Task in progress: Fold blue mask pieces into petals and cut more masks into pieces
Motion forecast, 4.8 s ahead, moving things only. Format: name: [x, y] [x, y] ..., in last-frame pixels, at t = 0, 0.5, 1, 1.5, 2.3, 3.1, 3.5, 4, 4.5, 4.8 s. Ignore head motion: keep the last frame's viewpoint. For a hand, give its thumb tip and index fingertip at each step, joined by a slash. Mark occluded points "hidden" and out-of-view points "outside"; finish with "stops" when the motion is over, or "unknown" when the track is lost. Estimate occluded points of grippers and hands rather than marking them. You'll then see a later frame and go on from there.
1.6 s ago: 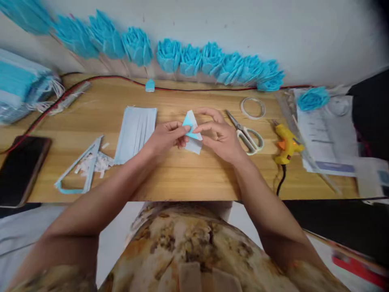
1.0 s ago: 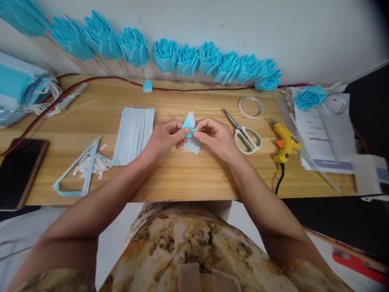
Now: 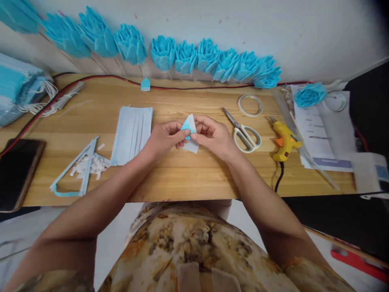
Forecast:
small blue mask piece (petal): [189, 127] [192, 135] [191, 136] [192, 141] [191, 135] [188, 129] [186, 127] [188, 127] [188, 125] [189, 123]
left hand: [192, 132]/[186, 138] [195, 140]/[187, 143] [197, 136]/[187, 141] [198, 143]/[187, 146] [199, 135]/[187, 139] [191, 128]/[184, 132] [190, 127]/[184, 132] [193, 130]/[186, 135] [193, 131]/[187, 136] [196, 131]/[188, 137]
right hand: [190, 137]/[186, 121] [191, 133]/[192, 132] [195, 132]/[188, 132] [191, 133]/[192, 135] [196, 130]/[184, 134] [201, 127]/[192, 120] [191, 134]/[189, 134] [191, 132]/[196, 133] [191, 132]/[192, 116] [192, 131]/[190, 117]

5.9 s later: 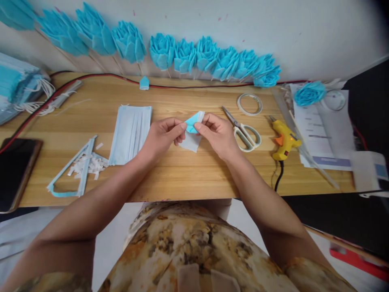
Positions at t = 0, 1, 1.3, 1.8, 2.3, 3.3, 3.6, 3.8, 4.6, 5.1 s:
small blue mask piece (petal): [193, 122] [192, 130] [188, 130] [186, 128] [186, 127] [187, 127] [187, 127] [188, 127] [183, 123] [184, 124]
left hand: [189, 124]/[185, 135] [193, 134]/[188, 140] [191, 133]/[188, 138] [192, 129]/[186, 137] [197, 128]/[187, 136] [190, 130]/[187, 136] [190, 130]/[186, 136] [194, 129]/[189, 136] [187, 122]/[184, 127] [187, 125]/[186, 128]
right hand: [193, 124]/[198, 130] [193, 127]/[195, 127] [197, 126]/[189, 126] [198, 127]/[183, 125] [197, 126]/[184, 124] [193, 125]/[196, 133] [193, 126]/[196, 133] [194, 125]/[198, 132] [197, 129]/[195, 125] [190, 130]/[190, 131]

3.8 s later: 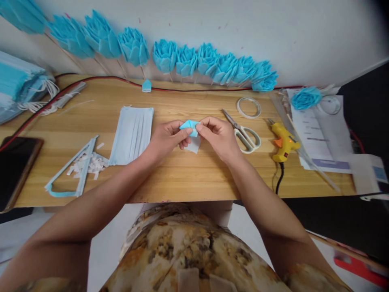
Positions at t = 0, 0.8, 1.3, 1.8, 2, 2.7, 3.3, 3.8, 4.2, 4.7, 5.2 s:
left hand: [196, 130]/[190, 136] [189, 122]/[185, 127] [188, 125]/[187, 129] [190, 127]/[188, 132] [191, 128]/[188, 133] [191, 128]/[186, 136] [192, 131]/[186, 136] [192, 130]/[186, 137] [190, 128]/[184, 136] [190, 128]/[183, 136] [191, 129]/[186, 132]
right hand: [195, 126]/[199, 132] [198, 129]/[196, 125] [192, 131]/[191, 132] [192, 130]/[196, 130] [191, 130]/[195, 117] [193, 128]/[195, 130] [195, 124]/[199, 128] [195, 124]/[198, 129] [196, 124]/[197, 128] [194, 127]/[197, 131] [192, 129]/[196, 134]

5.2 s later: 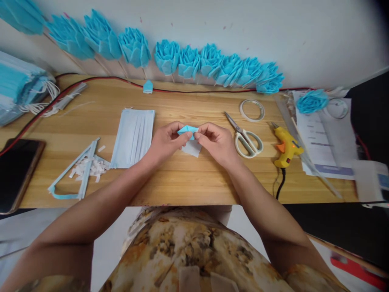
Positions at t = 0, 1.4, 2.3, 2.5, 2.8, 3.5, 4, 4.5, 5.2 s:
small white double-sided tape piece: hidden hidden hidden hidden hidden hidden [230, 114] [222, 116] [195, 135]
right hand: [194, 134]/[197, 139] [195, 135]/[199, 138] [194, 132]/[199, 136] [195, 131]/[200, 136] [193, 133]/[199, 138] [236, 117]/[234, 116] [232, 114]/[230, 116] [228, 117]/[223, 118] [200, 138]/[191, 138]

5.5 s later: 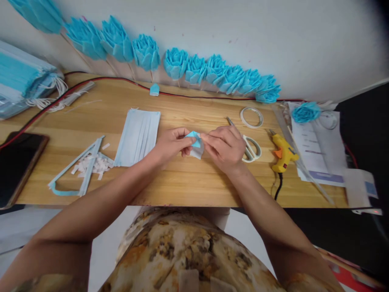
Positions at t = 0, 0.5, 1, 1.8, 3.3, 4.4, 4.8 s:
small white double-sided tape piece: hidden hidden hidden hidden hidden [230, 117] [214, 123]
right hand: [204, 140]/[197, 138] [203, 142]/[194, 141] [212, 135]/[201, 127] [200, 141]/[197, 125] [246, 116]/[240, 112] [234, 116]/[231, 118] [221, 124]/[215, 125]

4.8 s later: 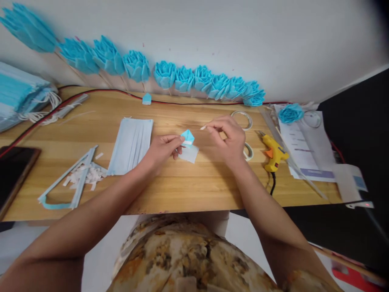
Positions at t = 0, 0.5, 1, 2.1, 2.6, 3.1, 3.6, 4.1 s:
small white double-sided tape piece: [203, 127] [193, 137] [192, 139] [189, 141] [190, 140] [188, 141] [191, 145] [190, 145]
left hand: [187, 138]/[183, 148] [188, 140]/[184, 151] [187, 140]/[185, 150] [189, 137]/[185, 147] [189, 143]/[185, 149] [191, 142]/[187, 146] [194, 144]/[188, 143] [189, 141]/[186, 146]
right hand: [210, 128]/[204, 130] [197, 139]/[192, 140] [196, 141]/[190, 140] [196, 142]/[188, 138] [194, 142]/[192, 141] [193, 144]/[187, 145] [193, 141]/[190, 123] [192, 144]/[187, 127]

